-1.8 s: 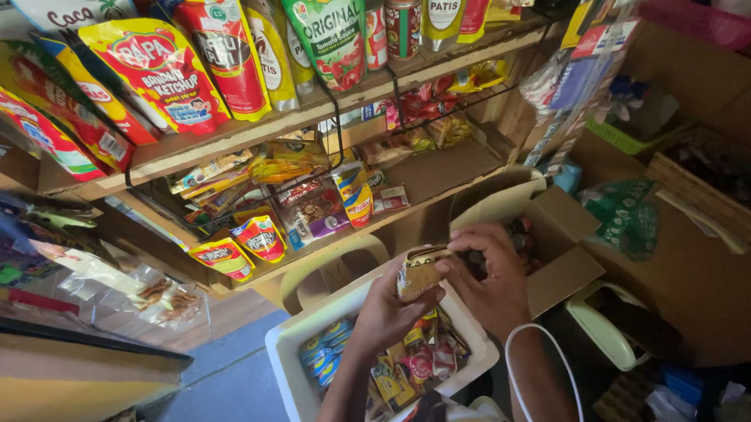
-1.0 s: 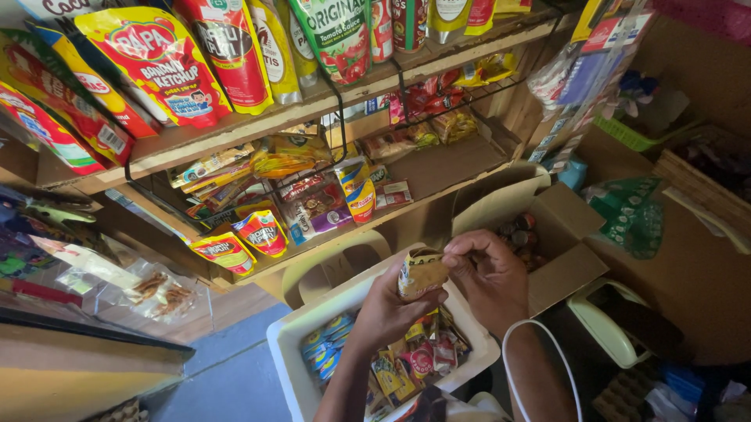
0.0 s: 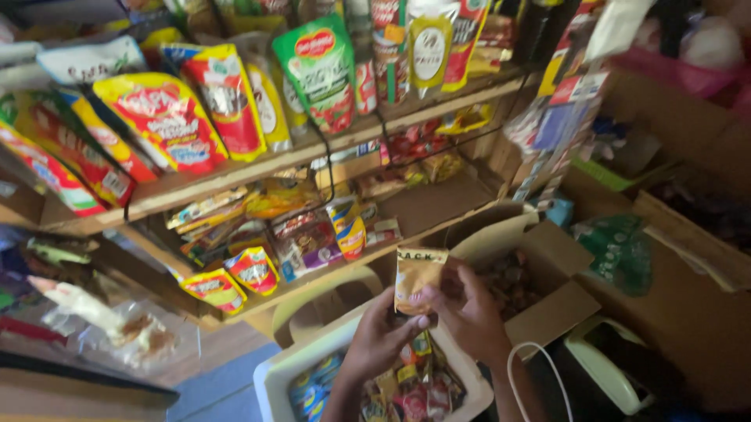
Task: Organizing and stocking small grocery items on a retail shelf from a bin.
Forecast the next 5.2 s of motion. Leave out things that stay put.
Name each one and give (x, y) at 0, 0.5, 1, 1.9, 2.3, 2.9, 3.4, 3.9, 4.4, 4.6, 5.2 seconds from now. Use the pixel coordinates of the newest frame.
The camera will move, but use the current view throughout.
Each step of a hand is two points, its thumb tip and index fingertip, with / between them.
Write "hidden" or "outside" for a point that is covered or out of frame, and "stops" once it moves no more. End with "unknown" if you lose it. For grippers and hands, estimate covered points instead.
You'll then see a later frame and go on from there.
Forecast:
tan coffee sachet strip: (419, 280) (501, 206) outside outside hidden hidden hidden hidden hidden hidden hidden
tan coffee sachet strip: hidden hidden hidden hidden hidden (396, 402) (396, 402) (392, 399) (396, 398) (399, 394) (406, 289)
left hand: (426, 319)/(422, 288) (459, 216)/(440, 187) outside (508, 8)/outside (532, 154)/(545, 125) (394, 384)/(391, 378) (393, 402)/(389, 404) (388, 403)/(382, 397) (386, 394)/(382, 390) (389, 385)/(384, 380) (402, 300)/(403, 290)
right hand: (429, 292)/(431, 263) (508, 227)/(523, 198) (590, 38)/(613, 8) (516, 17)/outside (522, 132)/(528, 120) (432, 386)/(431, 376) (404, 397)/(401, 395) (399, 399)/(400, 383) (399, 392)/(402, 383) (403, 387)/(407, 382) (422, 279)/(417, 271)

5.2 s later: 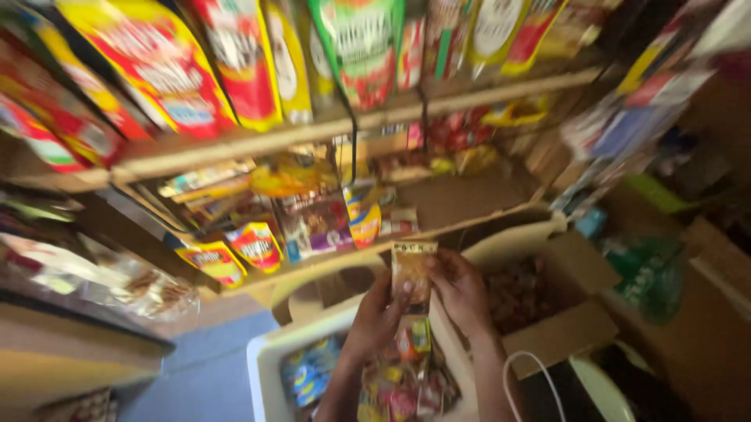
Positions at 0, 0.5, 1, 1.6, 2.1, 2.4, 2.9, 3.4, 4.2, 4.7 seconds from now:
tan coffee sachet strip: (413, 272) (468, 213) (506, 211) (516, 243) (521, 290) (499, 277) (492, 301) (482, 297) (480, 294) (478, 278)
left hand: (408, 284)/(409, 273) (468, 240)/(467, 211) (532, 268)/(479, 190) (436, 232)/(452, 184) (489, 246)/(492, 245) (476, 244)/(478, 230) (471, 252)/(473, 239) (435, 249)/(443, 226) (448, 268)/(440, 212) (458, 263)/(437, 200)
right hand: (432, 265)/(428, 254) (498, 230)/(491, 204) (520, 257)/(519, 224) (594, 250)/(580, 230) (611, 260)/(639, 218) (542, 259)/(535, 239) (539, 263)/(529, 247) (540, 271)/(548, 248) (550, 282)/(551, 227) (516, 272)/(517, 243)

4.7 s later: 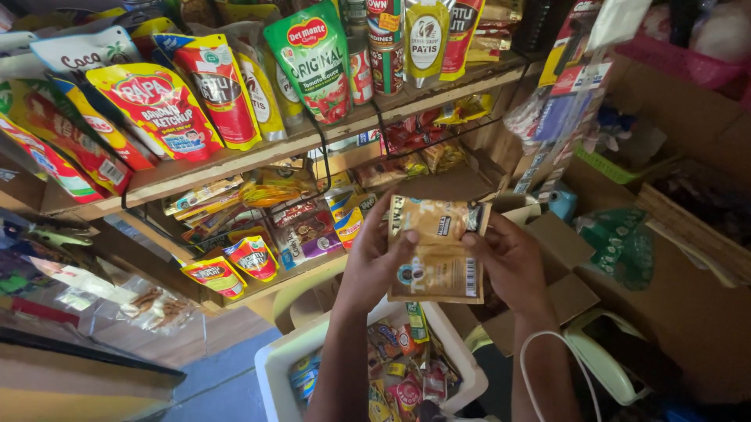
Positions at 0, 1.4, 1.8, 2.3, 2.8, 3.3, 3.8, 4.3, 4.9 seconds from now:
tan coffee sachet strip: (438, 247) (436, 223) (425, 230) (432, 253) (417, 245) (411, 232) (413, 240) (423, 245) (433, 253)
left hand: (415, 233)/(396, 191) (416, 228)/(392, 188) (385, 214)/(390, 220) (418, 226)/(413, 224) (372, 215)/(380, 225) (385, 221)/(378, 201) (377, 219)/(393, 215) (380, 223)/(396, 235) (416, 236)/(413, 252)
right hand: (467, 238)/(466, 216) (493, 226)/(481, 192) (457, 237)/(459, 209) (443, 240)/(438, 235) (431, 263)/(431, 240) (439, 264)/(420, 243) (446, 233)/(442, 221) (459, 226)/(453, 227) (445, 240)/(443, 241)

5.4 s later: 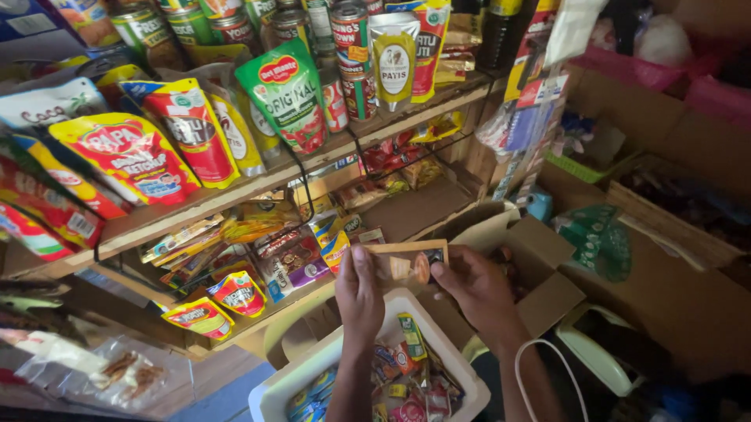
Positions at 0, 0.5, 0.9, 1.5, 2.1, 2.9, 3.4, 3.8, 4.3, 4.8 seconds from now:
tan coffee sachet strip: (407, 263) (496, 180) outside outside (508, 4) outside (504, 8) (504, 16) (509, 44) hidden
left hand: (358, 254)/(374, 264) (477, 208)/(466, 180) (541, 1)/outside (489, 3)/outside (474, 13)/(470, 14) (529, 60)/(543, 28) (481, 32)/(488, 4) (475, 41)/(482, 8) (522, 151)/(526, 117) (434, 380)/(430, 383)
right hand: (437, 265)/(432, 261) (512, 191)/(516, 178) (564, 35)/outside (508, 16)/outside (511, 53)/(512, 25) (511, 76)/(519, 46) (502, 64)/(508, 26) (496, 74)/(503, 37) (515, 142)/(509, 131) (457, 391)/(452, 393)

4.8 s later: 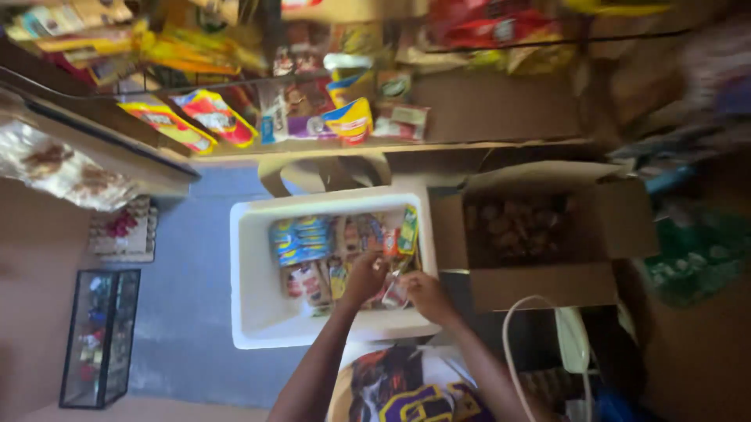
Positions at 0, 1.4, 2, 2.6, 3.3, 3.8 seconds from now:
tan coffee sachet strip: hidden (360, 298) (360, 295) (353, 287) (369, 300) (403, 341)
left hand: (389, 262)/(386, 261) (365, 303)/(356, 295) (364, 298)/(341, 290) (338, 303)/(343, 287) (353, 321)/(364, 308) (376, 338)/(382, 331)
right hand: (406, 281)/(401, 279) (361, 289)/(363, 276) (361, 287)/(366, 271) (372, 295)/(374, 293) (388, 305)/(385, 289) (421, 329)/(407, 318)

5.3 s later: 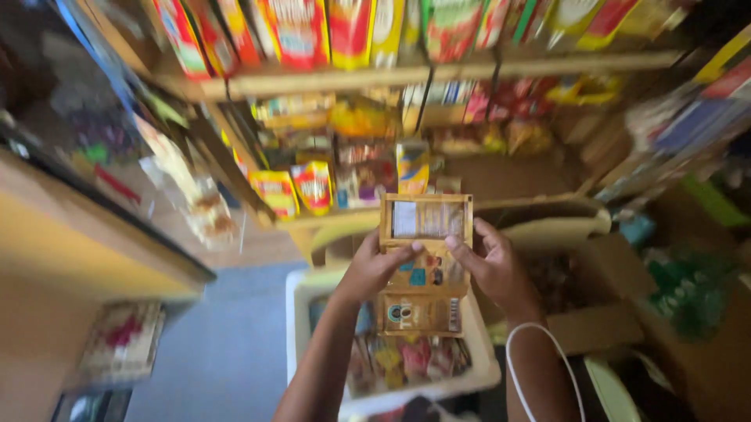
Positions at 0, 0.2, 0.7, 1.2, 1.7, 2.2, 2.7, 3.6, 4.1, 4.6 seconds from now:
tan coffee sachet strip: (425, 264) (424, 228) (447, 222) (454, 244) (435, 229) (446, 234) (440, 257) (439, 259) (437, 249) (445, 242)
left hand: (417, 248)/(418, 234) (407, 211)/(408, 189) (428, 184)/(435, 157) (437, 211)/(431, 161) (418, 206)/(407, 149) (428, 215)/(432, 192) (431, 223)/(434, 213) (427, 217)/(427, 220) (413, 202)/(423, 203) (405, 213)/(416, 205)
right hand: (453, 244)/(448, 228) (471, 205)/(469, 186) (496, 207)/(493, 190) (493, 219)/(486, 209) (468, 225)/(469, 205) (475, 229)/(476, 218) (466, 232)/(473, 206) (466, 226)/(468, 220) (454, 243)/(459, 222) (463, 243)/(469, 219)

